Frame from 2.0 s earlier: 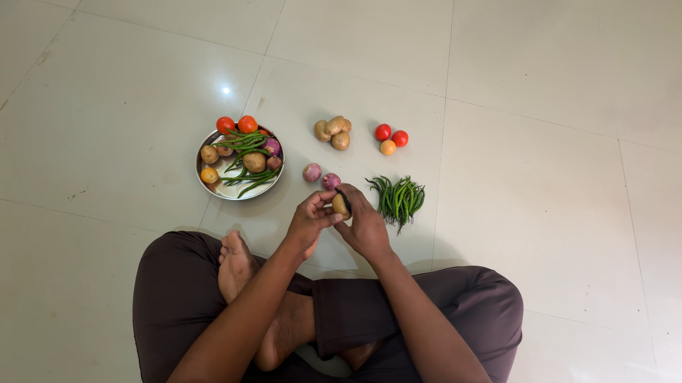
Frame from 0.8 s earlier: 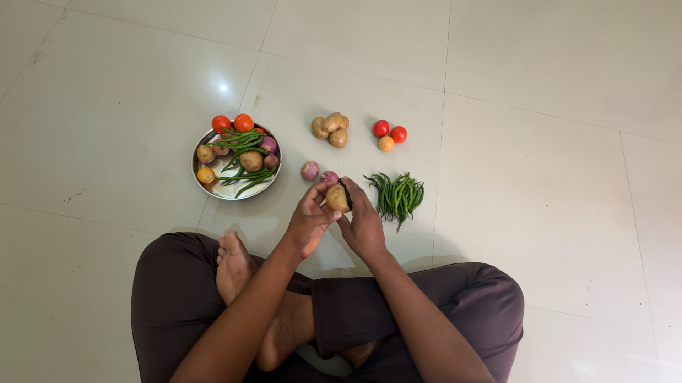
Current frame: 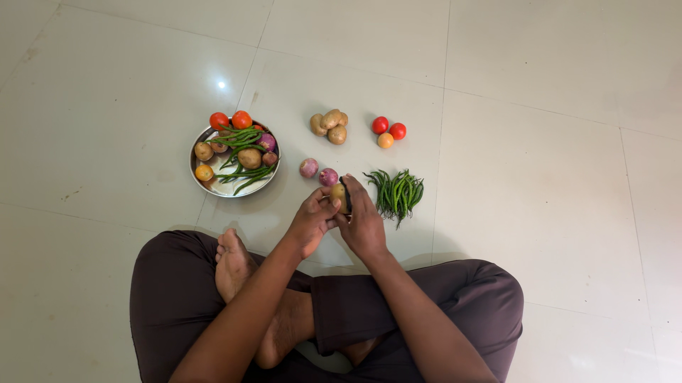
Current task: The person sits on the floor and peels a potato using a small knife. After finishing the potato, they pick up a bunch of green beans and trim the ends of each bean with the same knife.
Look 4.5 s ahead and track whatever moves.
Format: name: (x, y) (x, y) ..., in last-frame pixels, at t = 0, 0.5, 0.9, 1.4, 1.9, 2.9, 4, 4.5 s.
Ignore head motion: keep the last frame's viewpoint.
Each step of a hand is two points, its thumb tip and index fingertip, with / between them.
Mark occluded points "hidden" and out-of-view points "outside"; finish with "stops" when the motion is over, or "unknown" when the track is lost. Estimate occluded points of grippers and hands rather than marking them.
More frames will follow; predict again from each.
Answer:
left hand: (337, 201)/(340, 190) (338, 207)/(344, 193) (327, 192)/(336, 194) (333, 198)/(343, 200) (326, 191)/(332, 195) (337, 207)/(343, 194) (329, 193)/(337, 197) (341, 210)/(342, 194)

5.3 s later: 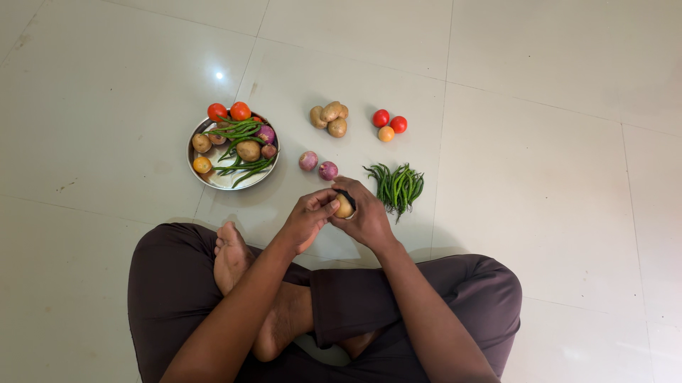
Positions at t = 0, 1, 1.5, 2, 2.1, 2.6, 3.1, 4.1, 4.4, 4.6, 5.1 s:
light brown potato: (342, 205) (332, 193) (332, 196) (337, 192) (332, 187) (328, 185) (333, 185) (328, 189) (333, 193) (331, 195) (340, 195)
small black cloth: (350, 199) (339, 197) (338, 199) (344, 190) (344, 192) (335, 200) (344, 190) (337, 200) (337, 203) (336, 204) (347, 193)
left hand: (336, 202)/(345, 196) (334, 200)/(331, 184) (328, 188)/(333, 191) (331, 196)/(331, 181) (326, 191)/(326, 177) (327, 189)/(328, 179) (329, 193)/(324, 176) (332, 193)/(329, 178) (337, 202)/(324, 178) (332, 192)/(320, 175) (337, 203)/(328, 175)
right hand: (327, 214)/(335, 183) (329, 210)/(339, 173) (330, 206)/(334, 174) (335, 207)/(341, 172) (333, 202)/(344, 169) (337, 206)/(336, 175) (332, 203)/(349, 169) (334, 211)/(330, 179) (331, 208)/(332, 177) (329, 205)/(329, 181) (334, 208)/(339, 176)

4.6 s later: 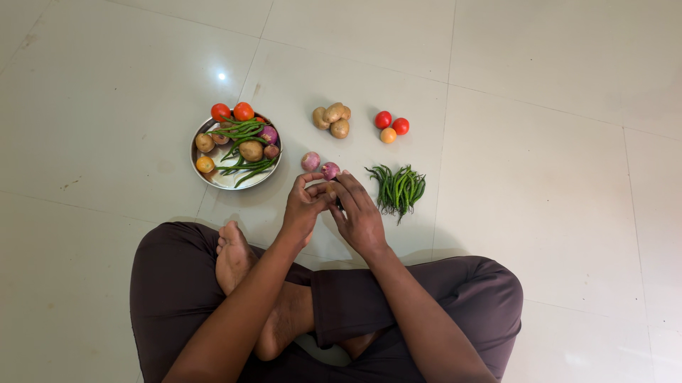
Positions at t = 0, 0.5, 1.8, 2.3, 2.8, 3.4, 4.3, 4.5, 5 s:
light brown potato: (334, 195) (342, 195) (345, 199) (323, 180) (336, 189) (334, 186) (327, 200) stops
small black cloth: (339, 204) (350, 193) (355, 197) (351, 193) (346, 188) (354, 187) (349, 195) (351, 193) (357, 196)
left hand: (334, 193)/(323, 175) (339, 203)/(330, 176) (340, 208)/(343, 192) (314, 177)/(319, 177) (333, 188)/(335, 174) (327, 190)/(331, 176) (342, 201)/(338, 187) (343, 204)/(340, 197) (347, 205)/(348, 192)
right hand: (331, 205)/(332, 181) (336, 208)/(342, 176) (335, 217)/(343, 180) (343, 208)/(327, 188) (352, 201)/(346, 182) (361, 196)/(353, 175) (346, 195)/(345, 191) (352, 190)/(352, 185) (355, 193)/(356, 190)

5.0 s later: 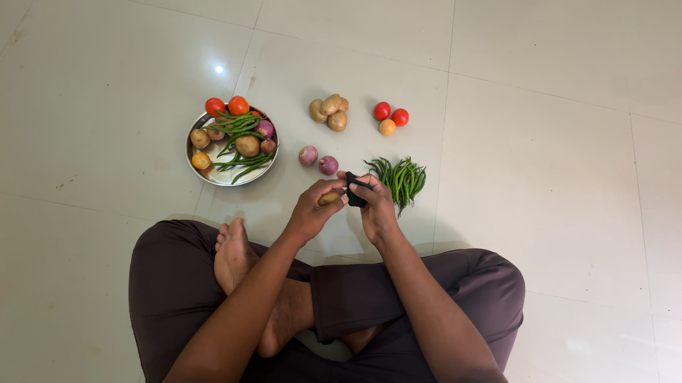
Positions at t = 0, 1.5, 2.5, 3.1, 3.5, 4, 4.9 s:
light brown potato: (329, 197) (338, 191) (334, 192) (337, 190) (337, 188) (334, 185) (332, 182)
left hand: (346, 200)/(347, 186) (342, 198)/(340, 174) (343, 206)/(340, 176) (343, 206)/(340, 175) (342, 205)/(340, 174) (337, 194)/(336, 169) (327, 187)/(330, 169)
right hand: (354, 187)/(355, 184) (356, 189)/(348, 177) (351, 199)/(337, 187) (356, 189)/(347, 174) (361, 190)/(348, 174) (367, 184)/(359, 172) (354, 198)/(345, 183)

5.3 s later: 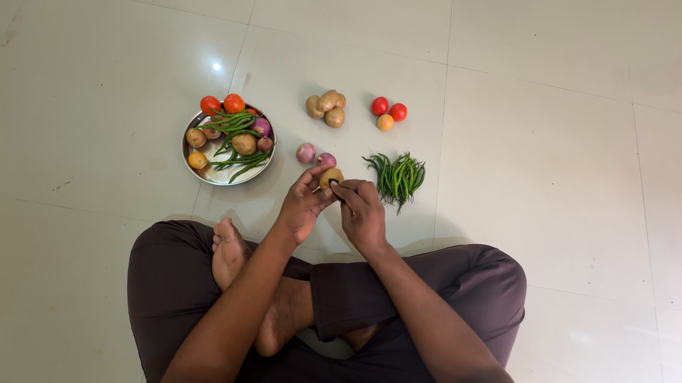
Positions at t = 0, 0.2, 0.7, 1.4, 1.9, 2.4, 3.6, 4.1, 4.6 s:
small black cloth: (334, 183) (351, 185) (349, 189) (350, 187) (334, 180) (352, 186) (352, 187) (351, 192) (339, 177)
left hand: (329, 191)/(329, 166) (338, 198)/(338, 172) (339, 206)/(333, 173) (341, 203)/(333, 173) (332, 187)/(328, 174) (340, 196)/(335, 172) stops
right hand: (349, 198)/(337, 183) (354, 185)/(345, 170) (357, 190)/(341, 178) (355, 188)/(341, 176) (345, 195)/(333, 182) (358, 189)/(346, 173) (354, 185)/(344, 170) (355, 193)/(345, 176) (350, 191)/(340, 175)

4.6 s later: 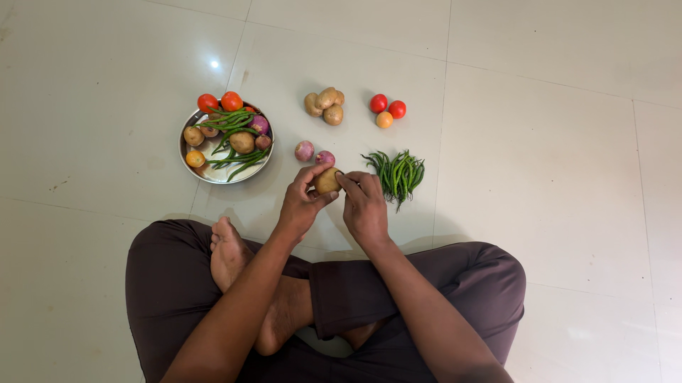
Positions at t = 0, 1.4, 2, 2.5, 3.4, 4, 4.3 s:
small black cloth: (339, 176) (360, 179) (354, 181) (342, 174) (341, 178) (332, 180) (345, 184)
left hand: (337, 196)/(332, 164) (334, 192)/(336, 165) (338, 201)/(339, 169) (331, 190)/(333, 165) (329, 188)/(337, 165) (316, 176)/(327, 167) (332, 190)/(336, 176)
right hand: (350, 190)/(339, 174) (363, 182)/(353, 165) (358, 186)/(346, 170) (355, 187)/(341, 171) (356, 191)/(343, 178) (344, 198)/(332, 182) (350, 195)/(336, 181)

